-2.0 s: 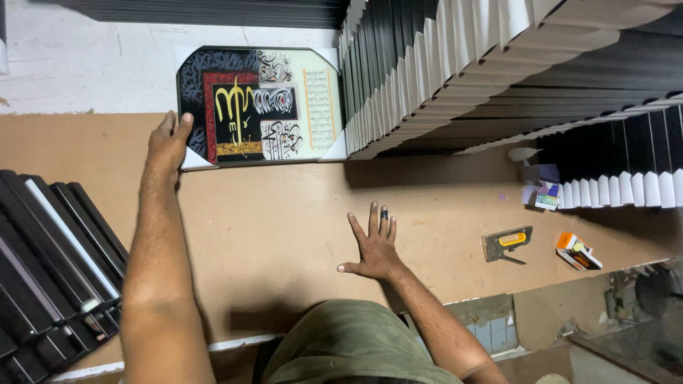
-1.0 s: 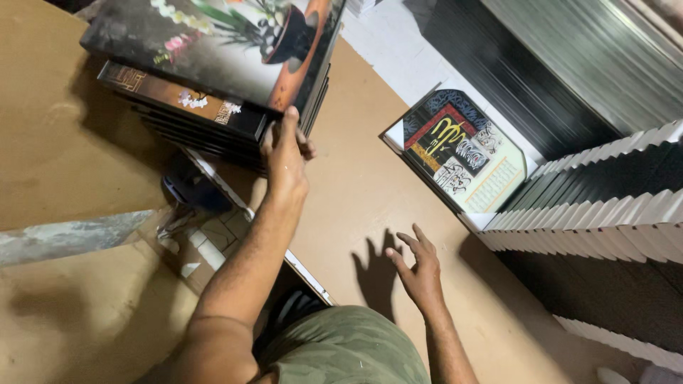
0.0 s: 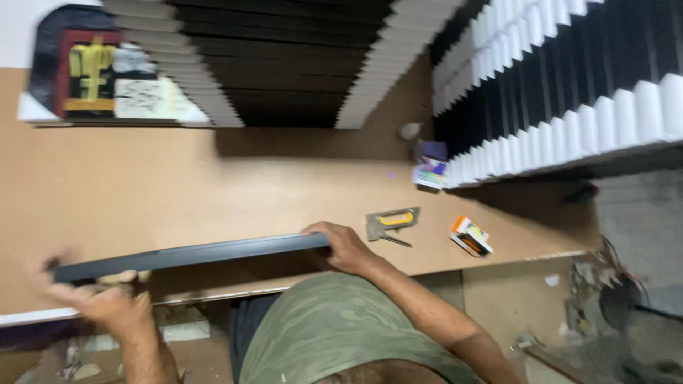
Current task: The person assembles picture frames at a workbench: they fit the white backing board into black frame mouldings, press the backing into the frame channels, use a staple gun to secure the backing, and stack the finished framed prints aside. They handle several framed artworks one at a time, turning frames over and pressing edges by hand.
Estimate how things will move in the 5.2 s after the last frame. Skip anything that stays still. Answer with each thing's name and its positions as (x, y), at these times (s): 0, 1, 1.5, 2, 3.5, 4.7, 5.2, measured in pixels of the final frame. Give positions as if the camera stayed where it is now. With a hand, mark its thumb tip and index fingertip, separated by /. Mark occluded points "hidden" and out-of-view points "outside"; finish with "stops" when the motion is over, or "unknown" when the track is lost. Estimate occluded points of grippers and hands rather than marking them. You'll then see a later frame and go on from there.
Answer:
framed flower pot print: (192, 256) (231, 245) (230, 244) (232, 239) (204, 250) stops
metal staple gun with yellow grip: (392, 223) (392, 223) (392, 223) (392, 223) (383, 237) (369, 234) (369, 234)
white card corner protector: hidden (436, 178) (328, 209) (326, 212) (303, 239) (305, 236) (306, 234)
left hand: (123, 274)/(65, 264) (325, 232)/(328, 215) (327, 226)/(320, 191) (298, 221)/(314, 205) (310, 241)/(304, 241) (179, 336)/(180, 331) (201, 335)/(199, 317)
right hand: (313, 256)/(308, 235) (446, 175)/(443, 176) (334, 219)/(342, 209) (326, 222)/(331, 215) (378, 257)/(386, 240) (404, 195)/(417, 180) (438, 177)/(434, 175)

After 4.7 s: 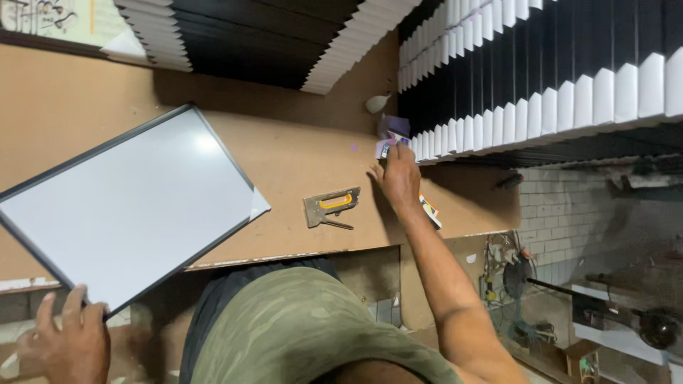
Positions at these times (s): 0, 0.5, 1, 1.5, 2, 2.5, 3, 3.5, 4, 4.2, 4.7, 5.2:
framed flower pot print: (130, 211) (136, 207) (91, 315) outside (21, 320) (149, 289) (176, 223) (165, 220) (165, 219) (165, 211) (172, 241) (271, 255)
metal staple gun with yellow grip: (331, 206) (331, 206) (331, 206) (331, 206) (331, 206) (329, 207) (327, 208) (300, 217) (304, 221) (337, 210) (355, 213) (355, 213)
white card corner protector: (259, 205) (261, 201) (243, 203) hidden hidden hidden (164, 109) (147, 121) (147, 121) (157, 114) (184, 145) hidden
white card corner protector: hidden (390, 151) (341, 119) (149, 236) (158, 244) (235, 247) (286, 216) (277, 218) (277, 218) (279, 216) (298, 179) (400, 202)
white card corner protector: hidden hidden hidden hidden hidden hidden hidden hidden hidden hidden (394, 149) (408, 116)
left hand: (98, 317)/(100, 311) (129, 315)/(127, 293) (69, 355)/(46, 326) (147, 278)/(29, 239) (162, 283)/(114, 270) (216, 277)/(208, 237) (294, 227)/(285, 220) (289, 225)/(279, 217) (287, 231)/(275, 217) (250, 272)/(232, 260) (172, 336)/(167, 311) (262, 264)/(244, 240)
right hand: (370, 165)/(384, 150) (403, 150)/(400, 147) (372, 139)/(369, 147) (221, 211)/(217, 197) (231, 237)/(222, 210) (245, 197)/(256, 208) (337, 230)/(339, 208) (300, 229)/(314, 218) (294, 232)/(313, 220) (331, 216)/(346, 196) (393, 155)/(395, 142) (428, 124)/(429, 126)

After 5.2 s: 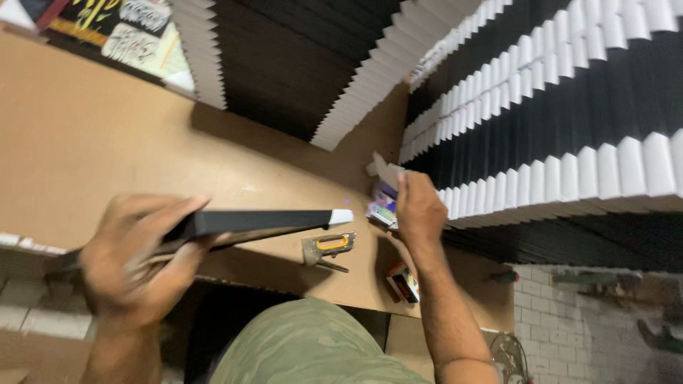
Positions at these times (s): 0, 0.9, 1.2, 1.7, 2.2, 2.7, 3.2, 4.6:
framed flower pot print: (213, 229) (166, 235) (218, 247) (206, 227) (197, 225) (191, 226) (196, 230) (187, 264)
metal staple gun with yellow grip: (328, 247) (328, 247) (328, 247) (326, 249) (329, 258) (305, 252) (312, 258) (327, 285)
white card corner protector: hidden hidden hidden (188, 209) (102, 200) (98, 203) (100, 206) (59, 305)
white card corner protector: (340, 217) hidden hidden (320, 174) (254, 158) (249, 159) (254, 162) hidden
white card corner protector: (386, 173) (276, 203) (298, 244) (290, 218) (290, 237) (287, 240) (289, 244) hidden
left hand: (205, 238)/(193, 204) (266, 224)/(253, 208) (286, 258)/(279, 227) (282, 241)/(279, 216) (298, 249)/(292, 243) (297, 251)/(293, 242) (292, 260)/(289, 238) (288, 264)/(258, 207)
right hand: (403, 183)/(404, 186) (316, 220)/(314, 201) (295, 219)/(302, 234) (326, 240)/(335, 226) (319, 266)/(333, 263) (289, 262)/(310, 258) (296, 267)/(320, 260) (346, 231)/(355, 217)

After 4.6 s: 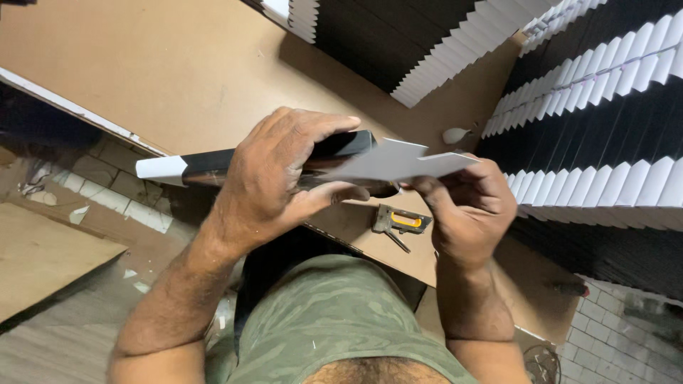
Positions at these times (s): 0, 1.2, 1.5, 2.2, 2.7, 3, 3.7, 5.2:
framed flower pot print: (267, 169) (314, 180) (277, 149) (263, 136) (265, 137) (266, 136) (227, 152) (227, 152)
metal staple gun with yellow grip: (400, 223) (401, 219) (401, 218) (355, 206) (355, 206) (396, 212) (374, 172) (430, 262)
white card corner protector: (160, 169) (226, 158) (192, 195) (243, 213) (240, 213) (230, 211) hidden hidden
white card corner protector: hidden hidden (257, 104) (210, 79) (206, 77) (203, 76) (248, 67) hidden
white card corner protector: hidden hidden (352, 95) (308, 70) (302, 62) (302, 60) (338, 53) hidden
white card corner protector with purple printed underside: (395, 163) (340, 168) (340, 173) (332, 192) (334, 192) (337, 192) hidden (354, 200)
small yellow paper slip: (473, 255) (473, 255) (473, 255) (473, 255) (473, 255) (473, 255) (473, 255) (460, 262)
left hand: (362, 192)/(347, 121) (352, 182)/(365, 145) (335, 191)/(337, 170) (345, 203)/(345, 183) (336, 209)/(339, 182) (290, 226)/(288, 190) (357, 187)/(361, 185) (409, 245)/(407, 237)
right hand: (425, 179)/(440, 165) (382, 164)/(382, 175) (390, 225)/(405, 209) (345, 214)/(361, 215) (340, 211)/(361, 212) (382, 225)/(400, 218) (381, 187)/(398, 173) (464, 271)/(470, 264)

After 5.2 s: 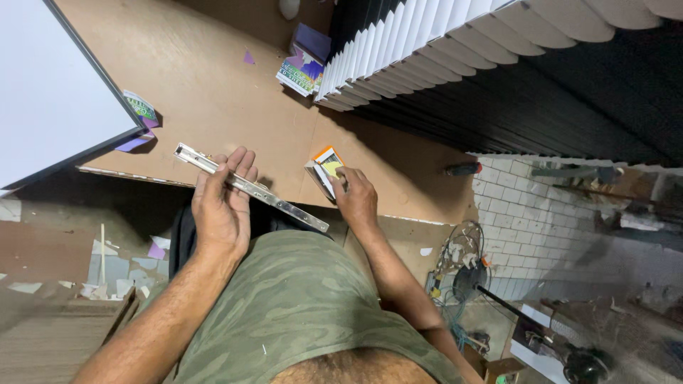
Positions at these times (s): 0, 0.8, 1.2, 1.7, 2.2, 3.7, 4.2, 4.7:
framed flower pot print: (43, 91) (43, 91) (43, 91) (43, 91) (43, 91) outside outside outside
metal staple gun with yellow grip: (240, 183) (252, 182) (270, 177) (286, 175) (314, 163) (234, 141) (222, 139) (222, 142)
orange and white staple box: (327, 173) (325, 173) (330, 170) (294, 154) stops
white card corner protector with purple printed underside: (140, 121) (140, 121) (140, 121) (140, 121) (140, 121) (121, 111) (125, 108) (124, 122)
strip of staples: hidden hidden (348, 167) (323, 161) (306, 165) hidden hidden hidden
left hand: (220, 167)/(225, 155) (233, 168)/(239, 159) (249, 169)/(257, 151) (260, 170)/(274, 151) (293, 179)/(317, 157) (153, 148)/(118, 121) (110, 124)/(90, 85) (110, 127)/(111, 95)
right hand: (329, 179)/(335, 169) (321, 173)/(326, 165) (334, 165)/(337, 159) (316, 148)/(318, 132) (308, 159)/(306, 137) (207, 146)/(221, 147) (182, 144)/(207, 139) (177, 141)/(202, 139)

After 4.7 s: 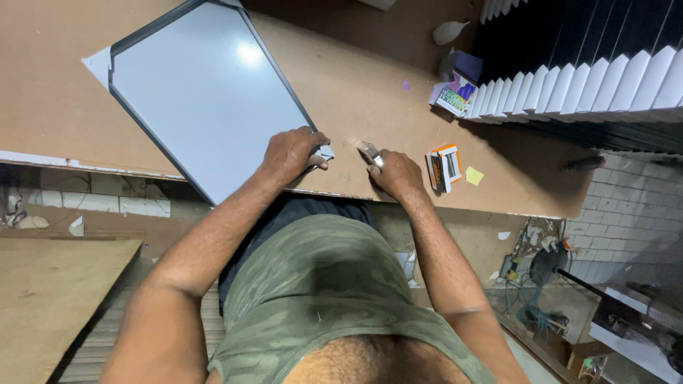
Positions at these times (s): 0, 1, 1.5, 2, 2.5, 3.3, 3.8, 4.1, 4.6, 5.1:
framed flower pot print: (211, 98) (211, 109) (162, 112) outside outside outside outside outside stops
metal staple gun with yellow grip: (371, 156) (345, 161) (390, 150) (378, 142) stops
white card corner protector: (230, 220) (221, 224) (6, 183) outside outside outside outside outside stops
white card corner protector: (97, 64) (97, 64) (86, 99) outside outside outside outside outside stops
white card corner protector: hidden outside (207, 12) outside outside outside outside outside stops
white card corner protector with purple printed underside: (323, 153) (320, 154) (260, 96) hidden outside outside outside outside stops
left hand: (333, 163)/(330, 137) (313, 181)/(312, 149) (139, 217)/(106, 193) outside outside outside outside outside outside outside
right hand: (364, 166)/(378, 162) (335, 171)/(355, 168) (342, 168)/(357, 150) (148, 93)/(188, 42) (113, 93)/(167, 7) (116, 92)/(172, 11) (107, 91)/(165, 6) (98, 88)/(158, 1) (93, 86)/outside outside

